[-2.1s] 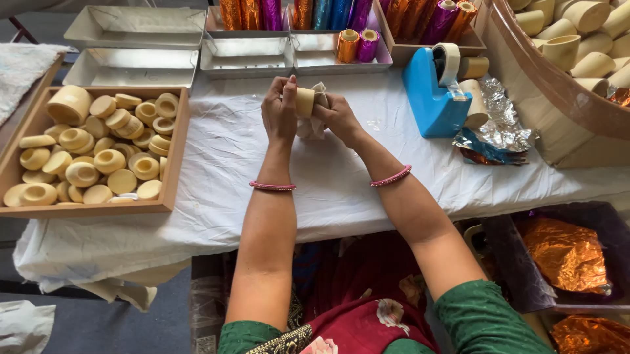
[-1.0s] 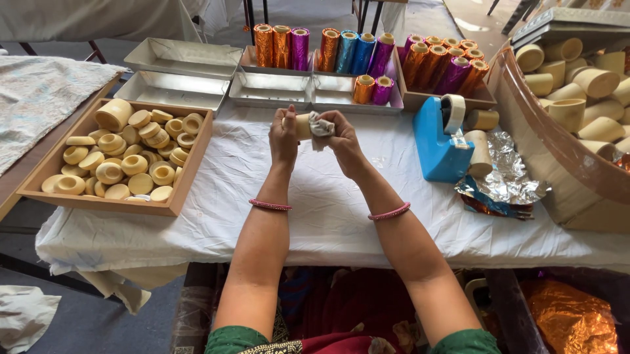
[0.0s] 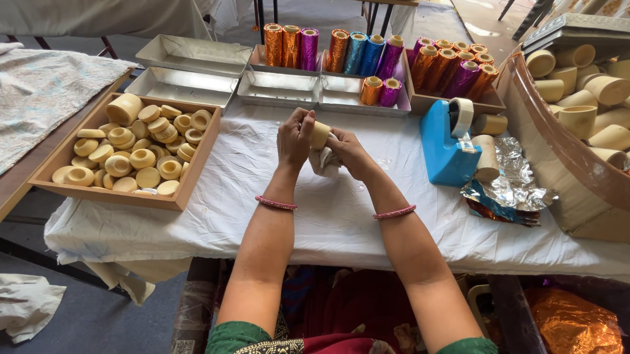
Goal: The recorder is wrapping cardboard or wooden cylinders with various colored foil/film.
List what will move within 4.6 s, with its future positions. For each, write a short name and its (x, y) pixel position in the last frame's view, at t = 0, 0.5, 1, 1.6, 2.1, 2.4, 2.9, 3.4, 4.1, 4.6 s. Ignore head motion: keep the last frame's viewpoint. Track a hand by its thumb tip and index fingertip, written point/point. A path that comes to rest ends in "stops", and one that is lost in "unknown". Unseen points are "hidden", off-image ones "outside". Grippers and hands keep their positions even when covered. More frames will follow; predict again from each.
off-white wiping cloth: (326, 161) (324, 141) (326, 157) (326, 140) (330, 119) (315, 121) (310, 126) (330, 147) (322, 136) (325, 106)
left hand: (312, 112)/(312, 120) (310, 114)/(313, 128) (315, 115)/(312, 126) (305, 111)/(306, 119) (297, 110)/(298, 123) (309, 115)/(310, 124) (290, 112)/(303, 117) (319, 115)/(313, 112) (309, 130)/(311, 115) (313, 132)/(306, 99)
right hand: (322, 136)/(316, 137) (325, 134)/(323, 121) (325, 139)/(326, 134) (323, 141)/(321, 132) (331, 132)/(325, 125) (310, 152)/(320, 107) (308, 142)/(300, 138) (340, 119)/(331, 117) (316, 143)/(320, 128) (319, 130)/(315, 109)

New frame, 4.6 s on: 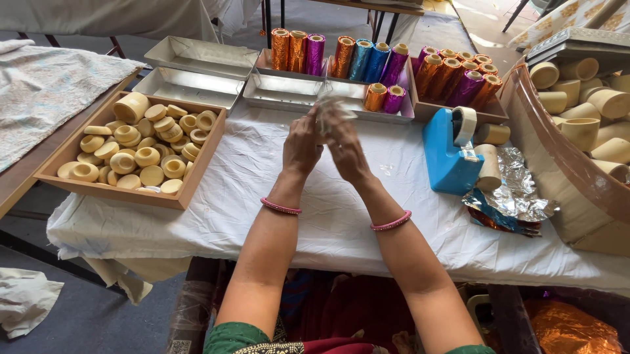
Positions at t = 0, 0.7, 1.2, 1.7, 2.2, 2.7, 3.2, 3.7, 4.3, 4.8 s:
off-white wiping cloth: (333, 110) (339, 127) (335, 142) (334, 150) (333, 147) (333, 154) (334, 155) (335, 152) (332, 154) (333, 147)
left hand: (320, 135)/(314, 102) (327, 146)/(324, 101) (323, 133)/(330, 101) stops
right hand: (327, 133)/(323, 112) (331, 137)/(327, 132) (331, 134)/(331, 124) (334, 138)/(332, 130) (332, 135)/(329, 126) stops

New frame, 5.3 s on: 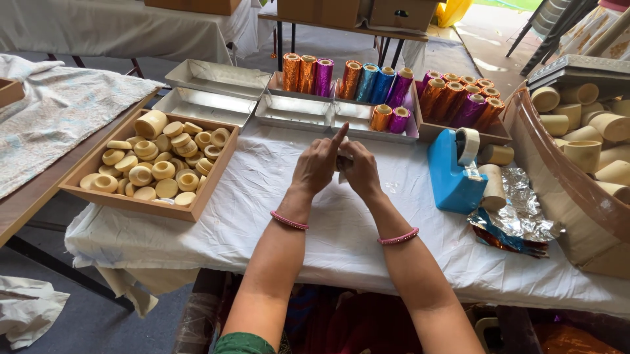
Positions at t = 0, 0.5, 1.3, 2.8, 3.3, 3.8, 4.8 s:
short beige hollow cylinder: hidden hidden hidden (332, 157) (325, 149) (319, 143) (331, 154)
off-white wiping cloth: (343, 171) (341, 174) (341, 174) (342, 164) (338, 144) (338, 139) (341, 146)
left hand: (334, 153)/(343, 124) (333, 154)/(343, 125) (334, 156)/(344, 125) (330, 150)/(333, 121) (324, 154)/(328, 140) (329, 140)/(317, 128) (347, 165)/(330, 143)
right hand: (341, 155)/(338, 144) (337, 156)/(338, 144) (338, 157)/(338, 147) (340, 156)/(341, 150) (339, 156)/(335, 148) (334, 150)/(335, 130) (344, 150)/(341, 145)

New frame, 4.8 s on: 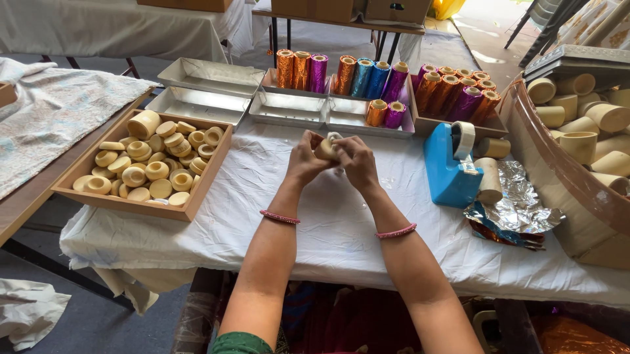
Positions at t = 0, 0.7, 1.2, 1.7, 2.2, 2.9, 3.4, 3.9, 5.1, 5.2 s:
off-white wiping cloth: (336, 143) (331, 148) (324, 150) (329, 145) (323, 154) (324, 155) (326, 149) (325, 152) (330, 150) (331, 152)
left hand: (342, 162)/(324, 140) (327, 160)/(319, 146) (330, 165)/(319, 149) (328, 153)/(321, 140) (318, 152)/(313, 135) (316, 151)/(315, 136) (318, 147)/(319, 139) stops
right hand: (338, 146)/(335, 142) (334, 158)/(331, 152) (324, 161)/(324, 152) (329, 156)/(330, 148) (322, 164)/(323, 158) (324, 164)/(325, 160) (326, 159)/(327, 155) (324, 164)/(324, 157) (326, 156)/(329, 148) (328, 160)/(330, 152)

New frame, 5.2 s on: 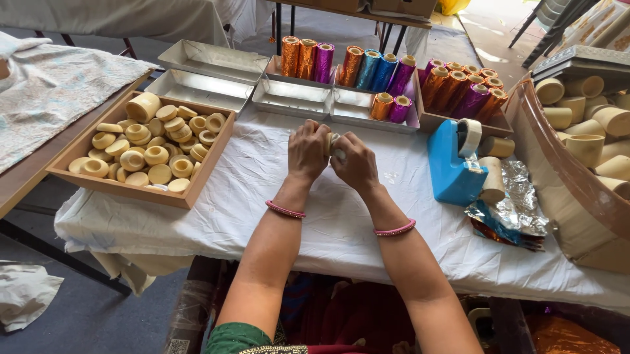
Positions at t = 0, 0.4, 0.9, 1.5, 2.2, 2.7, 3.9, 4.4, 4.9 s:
short beige hollow cylinder: (328, 144) (331, 152) (321, 154) (324, 158) (319, 168) (345, 146) hidden hidden hidden
off-white wiping cloth: (337, 147) (349, 136) (357, 143) (346, 139) (342, 148) (374, 138) (363, 129) (343, 130) (348, 131)
left hand: (327, 143)/(327, 132) (328, 146)/(322, 123) (375, 140)/(363, 121) (307, 180)/(296, 157) (386, 165)/(375, 127) (414, 145)/(399, 101) (329, 127)/(344, 129) (321, 126)/(347, 122) (327, 127)/(342, 126)
right hand: (334, 155)/(336, 147) (335, 154)/(332, 146) (312, 163)/(323, 146) (325, 156)/(320, 147) (313, 163)/(310, 156) (354, 145)/(354, 138) (333, 153)/(340, 120) (321, 163)/(325, 127) (321, 169)/(324, 131)

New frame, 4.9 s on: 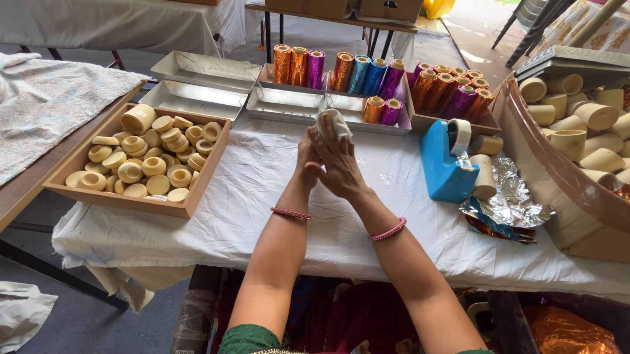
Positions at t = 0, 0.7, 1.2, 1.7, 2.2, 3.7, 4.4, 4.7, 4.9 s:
short beige hollow cylinder: hidden hidden hidden (318, 137) (325, 146) (320, 131) (341, 159) stops
off-white wiping cloth: (334, 126) (341, 126) (339, 127) (386, 145) (406, 146) stops
blue foil sheet: (491, 220) (491, 220) (491, 220) (491, 220) (491, 220) (356, 160) (363, 167) stops
crinkled silver foil sheet: (512, 197) (512, 197) (512, 197) (512, 197) (508, 194) (409, 139) (389, 116) (527, 107) (527, 146)
left hand: (313, 125)/(328, 124) (316, 127)/(331, 123) (315, 125)/(330, 122) (334, 141)/(307, 123) (336, 153)/(321, 130) (326, 128)/(314, 120) (356, 168)/(338, 151) stops
right hand: (309, 166)/(311, 129) (316, 156)/(321, 124) (315, 158)/(318, 126) (396, 134)/(413, 127) (510, 197)/(522, 192) (328, 171)/(327, 167) (404, 128)/(405, 122) (510, 127)/(518, 132) (514, 165)/(519, 166)

